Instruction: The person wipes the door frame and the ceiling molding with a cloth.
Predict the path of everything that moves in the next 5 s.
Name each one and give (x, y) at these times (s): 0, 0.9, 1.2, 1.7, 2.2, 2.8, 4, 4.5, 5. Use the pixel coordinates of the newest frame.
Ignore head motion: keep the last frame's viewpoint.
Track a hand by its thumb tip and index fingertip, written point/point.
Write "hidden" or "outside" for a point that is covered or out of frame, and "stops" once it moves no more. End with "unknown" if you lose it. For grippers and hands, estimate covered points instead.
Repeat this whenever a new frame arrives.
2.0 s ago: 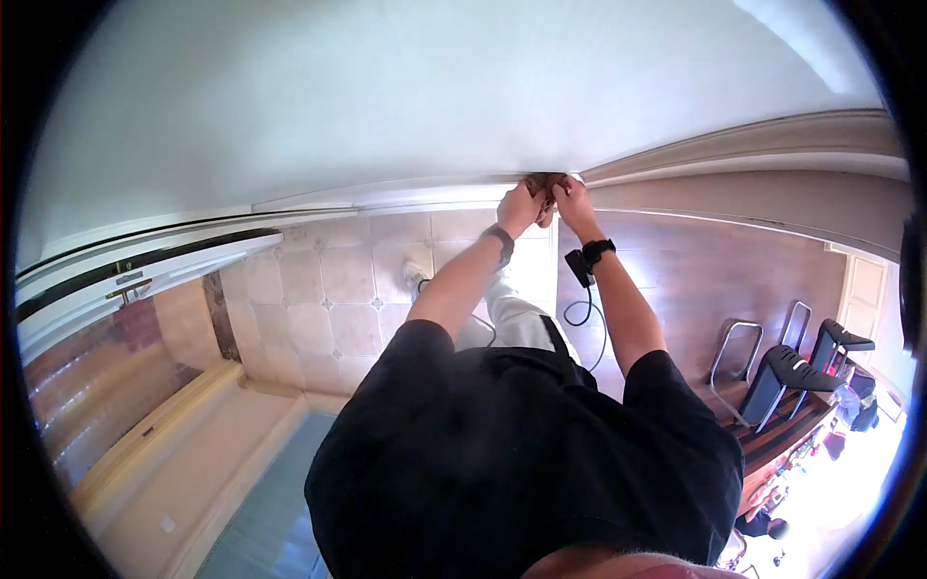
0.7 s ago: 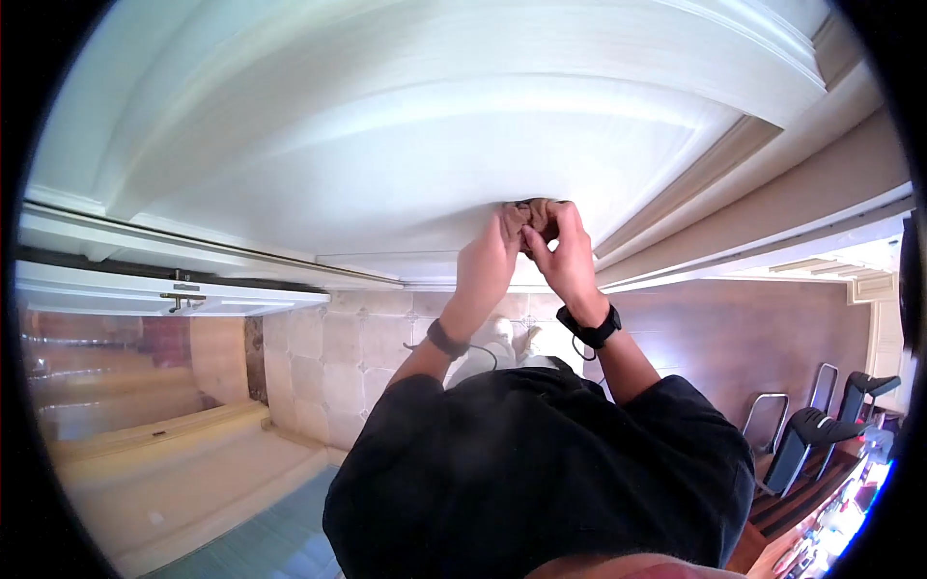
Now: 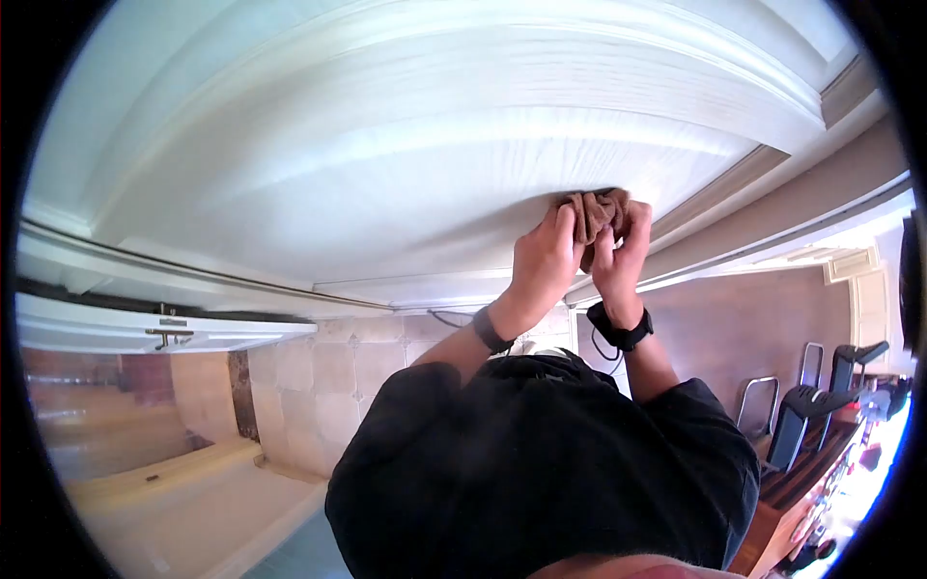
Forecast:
brown cloth: (595, 216) (750, 260) (765, 259) (767, 255) (734, 270) (795, 233) (783, 178) (821, 164) (790, 182)
left hand: (580, 233)/(569, 215) (751, 273)/(746, 242) (764, 264)/(757, 242) (758, 267)/(751, 242) (731, 279)/(723, 251) (788, 253)/(788, 233) (780, 183)/(772, 163) (821, 173)/(815, 157) (789, 191)/(781, 178)
right hand: (606, 224)/(614, 201) (744, 274)/(773, 261) (757, 270)/(780, 258) (768, 267)/(784, 252) (733, 282)/(746, 266) (799, 244)/(806, 225) (788, 185)/(794, 173) (818, 173)/(824, 165) (791, 191)/(797, 182)

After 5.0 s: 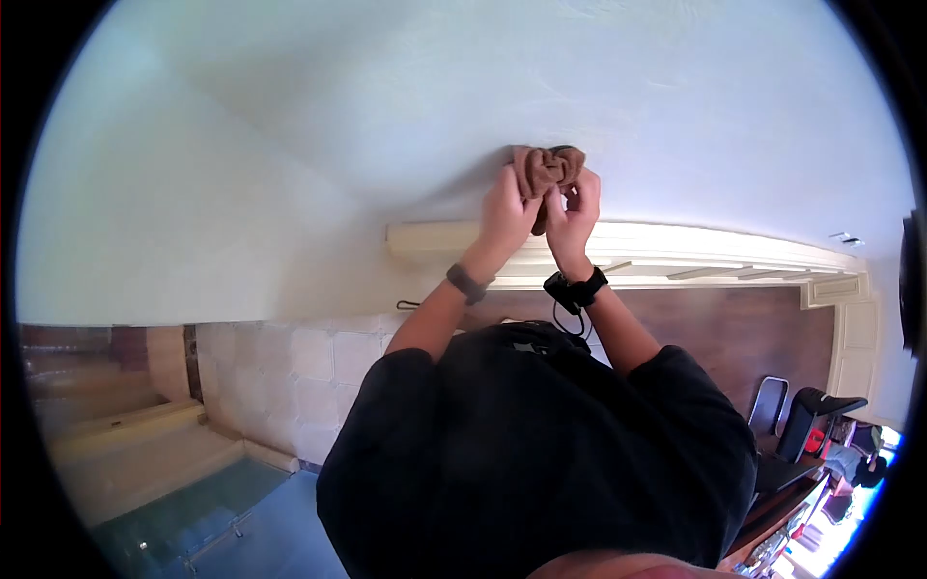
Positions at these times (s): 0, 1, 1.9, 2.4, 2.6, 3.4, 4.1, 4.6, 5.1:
brown cloth: (547, 171) (403, 105) (446, 129) (534, 149) (522, 184) (601, 90) (481, 209) (441, 232) (519, 233)
left hand: (543, 188)/(521, 167) (415, 117)/(360, 85) (458, 138)/(408, 110) (524, 167)/(497, 137) (522, 200)/(498, 171) (599, 120)/(569, 86) (481, 219)/(465, 213) (447, 246)/(429, 239) (514, 245)/(506, 239)
right hand: (549, 187)/(563, 168) (425, 125)/(434, 99) (468, 140)/(480, 118) (547, 157)/(557, 138) (531, 194)/(540, 176) (609, 103)/(625, 86) (490, 218)/(493, 204) (442, 238)/(441, 223) (524, 238)/(530, 229)

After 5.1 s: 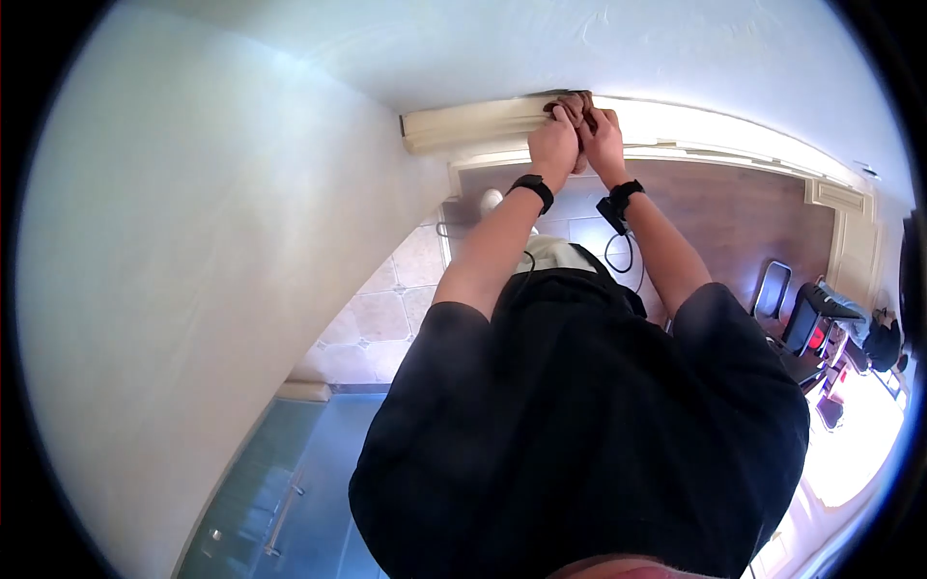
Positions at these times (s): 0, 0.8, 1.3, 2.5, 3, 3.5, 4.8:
brown cloth: (574, 113) (485, 123) (615, 114) (646, 115) (670, 119) (760, 136) (764, 144)
left hand: (569, 127)/(558, 120) (486, 135)/(460, 123) (599, 118)/(581, 107) (632, 117)/(625, 118) (663, 127)/(651, 121) (757, 140)/(750, 136) (762, 169)/(760, 138)
right hand: (582, 120)/(586, 109) (481, 131)/(488, 113) (627, 120)/(630, 108) (657, 122)/(660, 109) (679, 126)/(678, 112) (766, 143)/(765, 132) (770, 145)/(766, 139)

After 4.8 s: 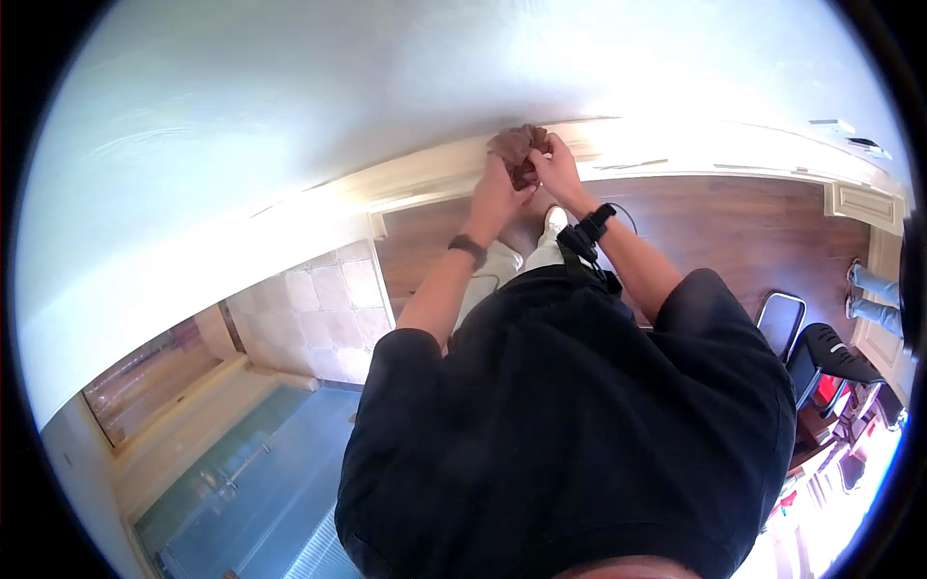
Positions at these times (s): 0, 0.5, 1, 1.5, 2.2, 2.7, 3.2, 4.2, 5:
brown cloth: (519, 151) (477, 120) (364, 69) (316, 85) (461, 35) (245, 105) hidden (269, 88) (395, 123)
left hand: (526, 188)/(504, 146) (521, 139)/(459, 77) (379, 156)/(286, 92) (306, 113)/(274, 97) (428, 83)/(408, 63) (276, 125)/(238, 129) unknown
right hand: (527, 149)/(529, 141) (562, 148)/(560, 67) (426, 103)/(398, 32) (344, 109)/(289, 104) (503, 74)/(473, 47) (274, 132)/(224, 137) unknown

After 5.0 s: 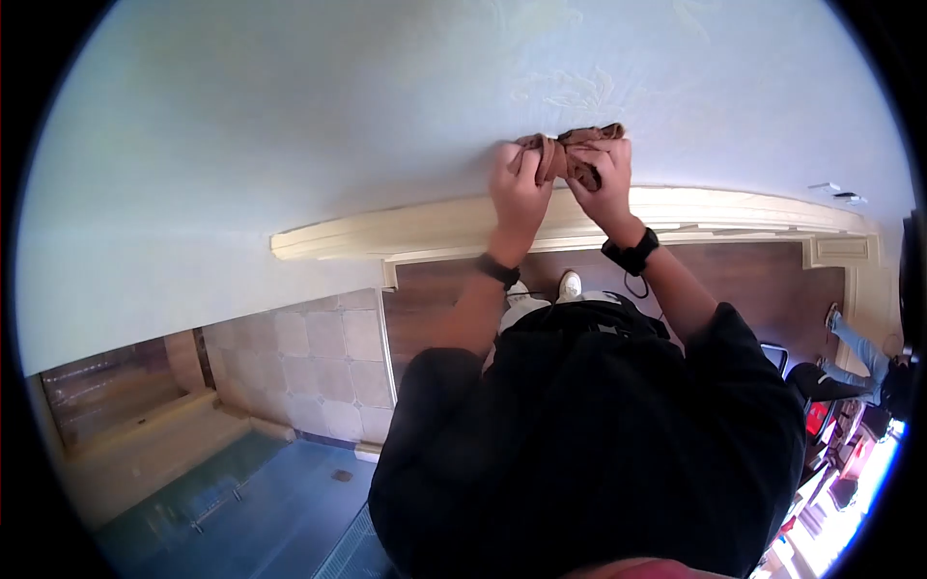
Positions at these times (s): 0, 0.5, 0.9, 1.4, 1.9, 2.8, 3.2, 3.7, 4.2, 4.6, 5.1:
brown cloth: (565, 155) (535, 176) (576, 141) (707, 155) (680, 144) (778, 147) (842, 108) (844, 115) (730, 163) (664, 194) (689, 200)
left hand: (544, 166)/(540, 164) (527, 186)/(518, 174) (558, 155)/(549, 139) (687, 162)/(689, 146) (658, 159)/(651, 138) (753, 155)/(766, 137) (801, 108)/(829, 85) (814, 103)/(829, 105) (714, 167)/(718, 161) (655, 206)/(650, 192) (679, 213)/(674, 198)
right hand: (569, 169)/(575, 151) (544, 188)/(543, 172) (586, 158)/(593, 137) (708, 170)/(724, 153) (695, 164)/(711, 140) (777, 162)/(800, 150) (840, 128)/(871, 124) (844, 129)/(870, 123) (723, 171)/(742, 162) (669, 206)/(673, 187) (693, 212)/(697, 195)

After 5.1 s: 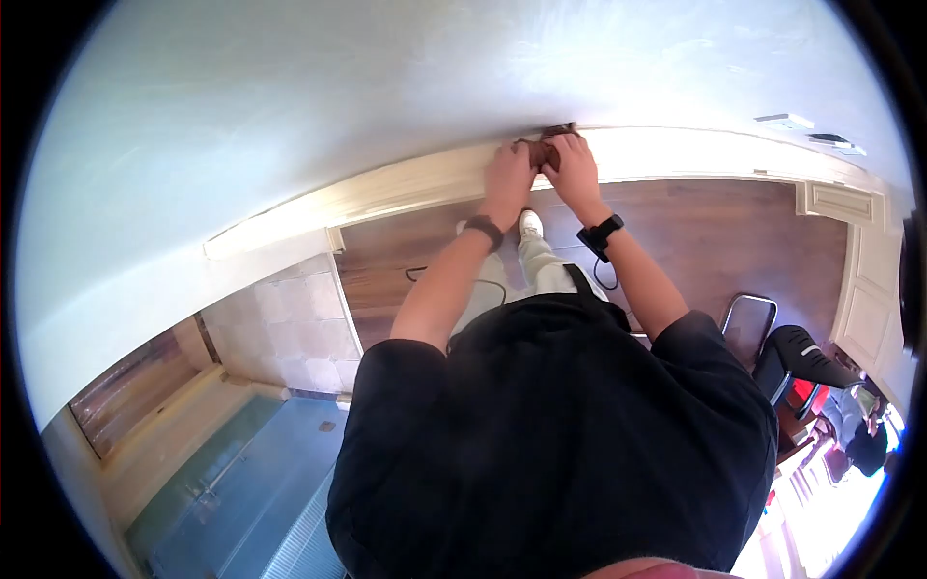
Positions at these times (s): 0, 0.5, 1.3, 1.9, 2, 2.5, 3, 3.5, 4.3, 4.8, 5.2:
brown cloth: (545, 149) (519, 158) (474, 163) (504, 163) (479, 167) (539, 160) (666, 152) (611, 151) (597, 151) (695, 151) (750, 153)
left hand: (535, 166)/(527, 149) (511, 175)/(502, 160) (465, 176)/(460, 171) (495, 177)/(486, 168) (474, 179)/(463, 173) (533, 180)/(522, 164) (653, 164)/(643, 158) (602, 168)/(593, 167) (581, 178)/(585, 173) (681, 172)/(676, 165) (740, 170)/(732, 167)
right hand: (548, 165)/(549, 142) (524, 171)/(524, 150) (475, 178)/(471, 159) (503, 177)/(502, 162) (481, 179)/(478, 163) (543, 173)/(537, 151) (668, 163)/(670, 148) (614, 163)/(613, 149) (600, 159)/(601, 151) (696, 165)/(698, 147) (749, 166)/(752, 154)

